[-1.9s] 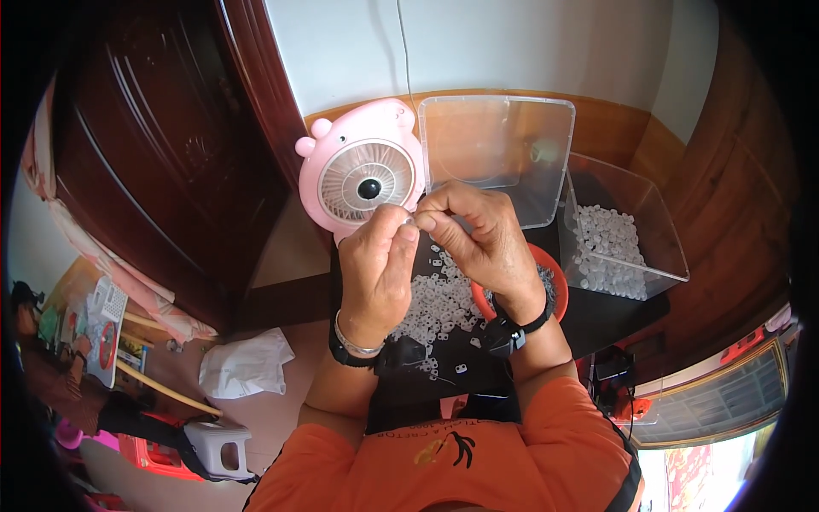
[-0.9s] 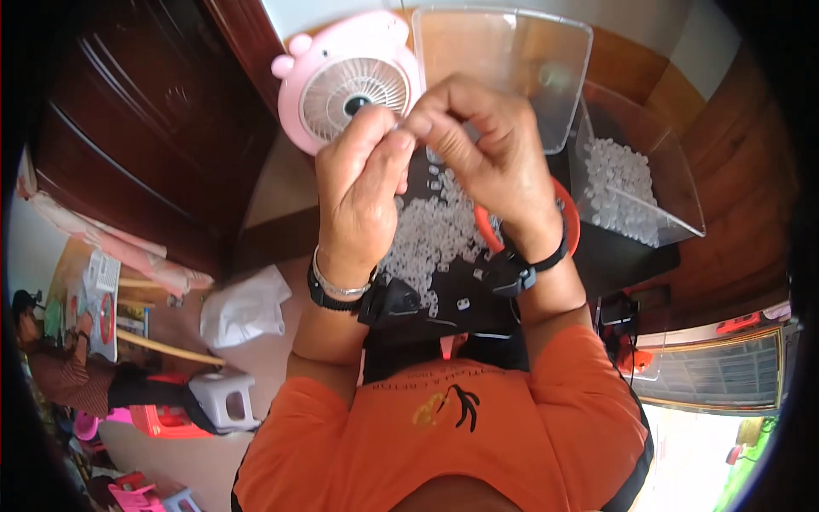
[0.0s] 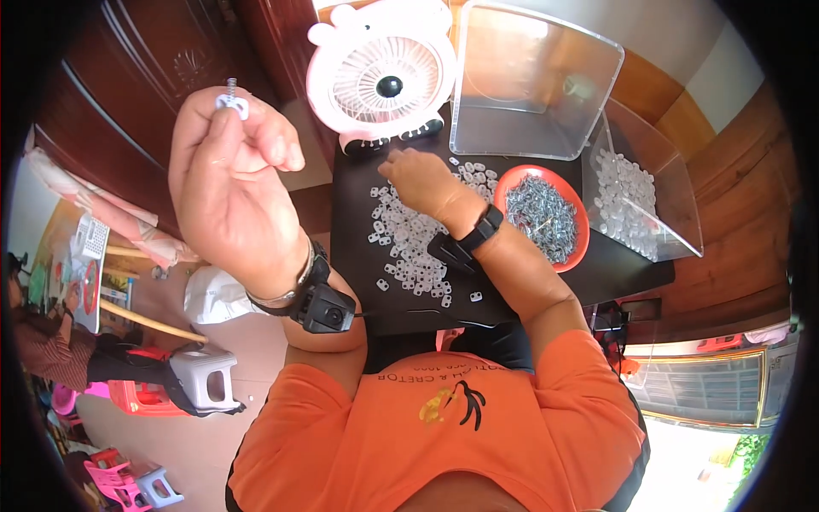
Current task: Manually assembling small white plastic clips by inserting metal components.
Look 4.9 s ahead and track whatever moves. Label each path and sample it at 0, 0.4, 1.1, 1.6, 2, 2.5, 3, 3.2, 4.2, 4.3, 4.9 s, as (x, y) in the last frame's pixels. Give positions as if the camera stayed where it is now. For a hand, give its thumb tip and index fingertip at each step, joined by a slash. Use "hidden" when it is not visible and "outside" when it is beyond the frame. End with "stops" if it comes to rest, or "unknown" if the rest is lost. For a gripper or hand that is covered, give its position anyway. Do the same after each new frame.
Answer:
white plastic clip half: (232, 105) (250, 103) (425, 92) (439, 96) (446, 102) (450, 110) (450, 107) (451, 110) (448, 119) (449, 118) hidden
small metal spring: (232, 87) (251, 87) (433, 84) (446, 86) (449, 93) hidden hidden hidden hidden hidden hidden
white plastic clip half: hidden hidden (448, 102) (456, 87) (460, 85) (456, 93) (452, 98) (450, 100) (448, 112) (448, 113) hidden
left hand: (209, 119)/(245, 101) (227, 116)/(262, 99) (410, 88)/(431, 107) (424, 88)/(444, 111) (440, 99)/(446, 119) (444, 103)/(445, 126) (435, 93)/(446, 114) (441, 95)/(448, 117) (432, 93)/(433, 138) (434, 93)/(437, 134) (292, 105)/(346, 125)
right hand: (398, 179)/(393, 178) (400, 189)/(400, 190) (460, 110)/(455, 95) (470, 85)/(453, 77) (477, 88)/(462, 75) (473, 100)/(466, 88) (457, 125)/(459, 84) (455, 128)/(456, 87) (436, 131)/(447, 104) (437, 130)/(448, 103) (612, 86)/(623, 66)

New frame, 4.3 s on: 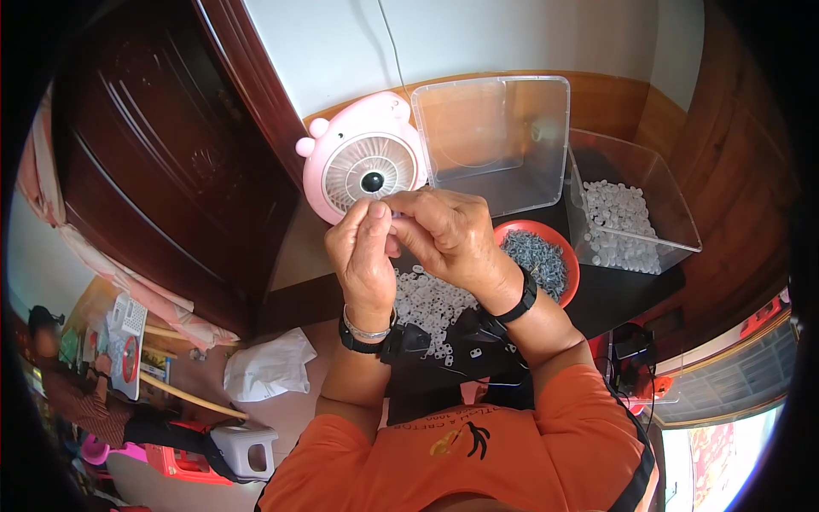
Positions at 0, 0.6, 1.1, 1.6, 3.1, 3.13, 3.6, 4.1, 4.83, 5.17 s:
white plastic clip half: hidden hidden hidden hidden hidden hidden (431, 213) (422, 197) (425, 194) (436, 202)
left hand: (378, 200)/(392, 229) (276, 235)/(317, 240) (236, 250)/(284, 237) (237, 249)/(284, 234) (285, 233)/(336, 235) (288, 232)/(338, 234) (351, 199)/(379, 213) (409, 188)/(422, 211) (409, 187)/(423, 200) (427, 194)/(435, 214)
right hand: (389, 227)/(391, 204) (538, 132)/(541, 108) (442, 259)/(434, 248) (440, 280)/(443, 277) (432, 265)/(432, 264) (432, 263)/(433, 261) (441, 212)/(440, 215) (434, 194)/(433, 188) (429, 212)/(427, 186) (436, 212)/(428, 194)

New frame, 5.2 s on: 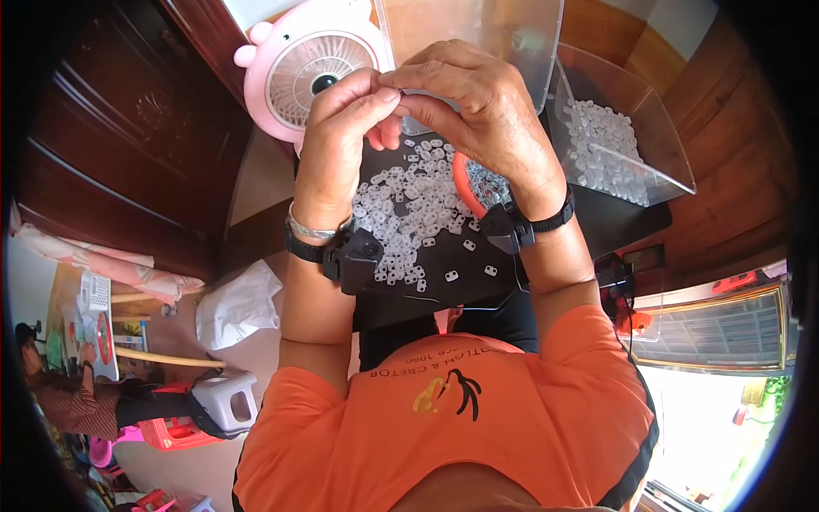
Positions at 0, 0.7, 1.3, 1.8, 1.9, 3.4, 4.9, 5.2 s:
white plastic clip half: (402, 93) hidden hidden hidden hidden (385, 106) (393, 121) (389, 118)
left hand: (390, 84)/(401, 110) (311, 72)/(335, 90) (296, 79)/(324, 90) (290, 78)/(317, 95) (292, 77)/(318, 96) (381, 99)/(382, 128) (387, 112)/(391, 131) (396, 122)/(391, 141)
right hand: (402, 105)/(392, 83) (484, 174)/(485, 164) (490, 171)/(493, 165) (503, 153)/(501, 148) (503, 152)/(502, 146) (410, 106)/(401, 94) (415, 121)/(408, 108) (413, 127)/(409, 113)

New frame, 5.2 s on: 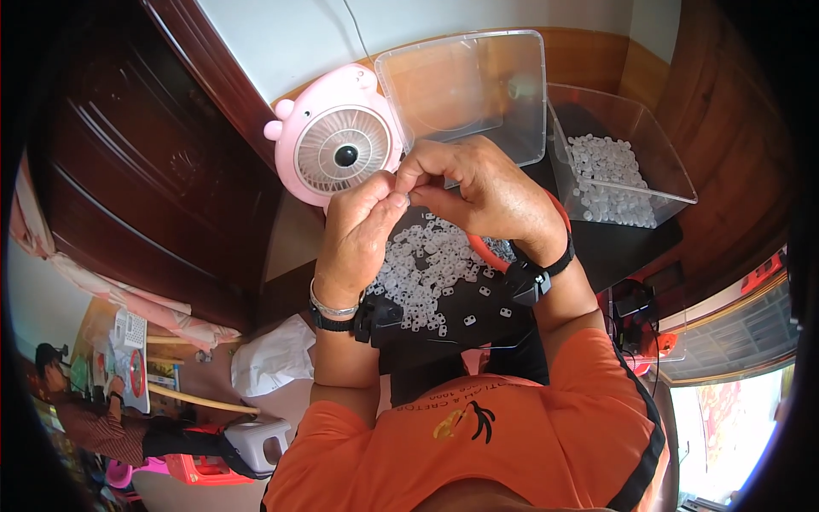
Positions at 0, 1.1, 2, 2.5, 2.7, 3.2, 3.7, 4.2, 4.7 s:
white plastic clip half: (397, 189) (384, 180) (266, 212) (352, 332) (375, 333) (391, 324) (390, 321) (390, 322) (389, 330)
small metal spring: hidden (387, 177) (265, 201) (353, 325) (375, 326) hidden hidden hidden (391, 323)
white plastic clip half: hidden hidden hidden hidden hidden hidden hidden (420, 249) (418, 298)
left hand: (402, 192)/(401, 208) (381, 179)/(387, 205) (244, 224)/(278, 214) (343, 330)/(359, 333) (366, 333)/(379, 339) (383, 323)/(394, 331) (385, 322)/(395, 331) (387, 322)/(397, 331) (383, 330)/(393, 338)
right hand: (416, 196)/(410, 185) (396, 182)/(406, 181) (394, 233)/(393, 223) (431, 295)/(429, 284) (454, 305)/(455, 299) (436, 320)/(428, 303) (426, 262)/(423, 252) (422, 251)/(422, 243) (422, 298)/(417, 290)

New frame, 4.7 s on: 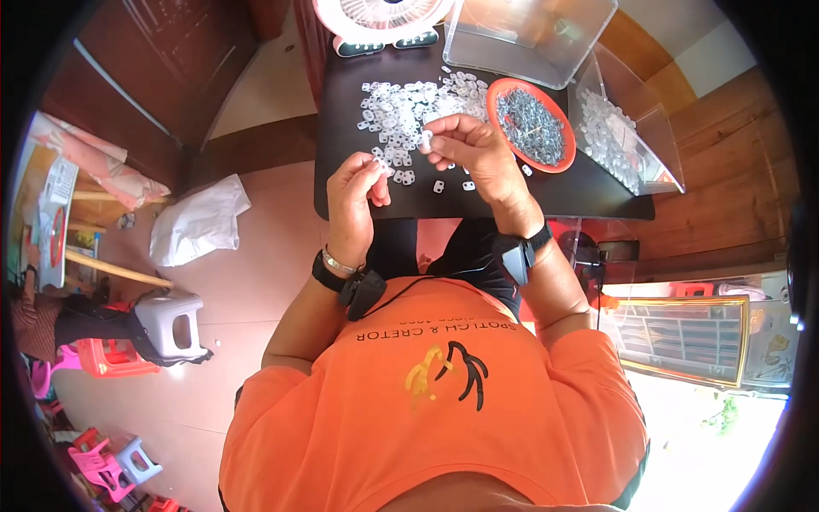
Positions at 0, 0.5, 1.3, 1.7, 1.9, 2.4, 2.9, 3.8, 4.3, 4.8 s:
white plastic clip half: (383, 165) (404, 180) (405, 184) (407, 183) (410, 187) (415, 183) (415, 194) hidden hidden hidden
white plastic clip half: (426, 141) (417, 171) (409, 177) (410, 175) (412, 181) (416, 180) (415, 191) hidden hidden hidden
left hand: (375, 163)/(384, 176) (399, 179)/(404, 188) (402, 183)/(406, 193) (398, 178)/(408, 185) (403, 178)/(413, 189) (398, 175)/(412, 191) (400, 184)/(417, 196) (373, 173)/(390, 189) (380, 168)/(396, 183) unknown
right hand: (432, 141)/(426, 133) (428, 172)/(420, 160) (421, 183)/(415, 170) (410, 196)/(415, 173) (413, 197)/(415, 176) (416, 194)/(417, 173) (410, 200)/(414, 185) (602, 86)/(605, 74) (467, 123)/(465, 113) (449, 208)/(444, 188)

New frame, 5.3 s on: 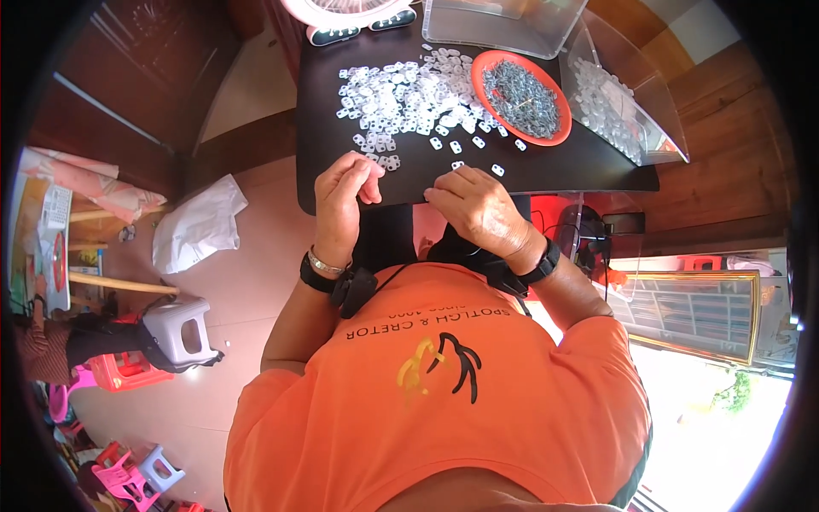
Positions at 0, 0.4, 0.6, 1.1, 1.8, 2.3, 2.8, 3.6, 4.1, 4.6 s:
white plastic clip half: (422, 182) (420, 191) (418, 186) (409, 169) (397, 147) (401, 150) (415, 167) (416, 183) (421, 189) (425, 194)
left hand: (363, 162)/(381, 177) (412, 184)/(419, 197) (417, 191)/(419, 205) (411, 181)/(420, 194) (390, 144)/(401, 154) (391, 147)/(404, 158) (406, 161)/(415, 176) (411, 182)/(407, 193) (413, 189)/(410, 197) (419, 195)/(413, 202)
right hand: (440, 208)/(435, 192) (429, 197)/(428, 190) (427, 190)/(423, 180) (423, 198)/(414, 172) (504, 100)/(507, 101) (511, 90)/(516, 91) (432, 178)/(434, 171) (429, 181)/(425, 179) (434, 184)/(431, 180) (438, 192)/(439, 191)

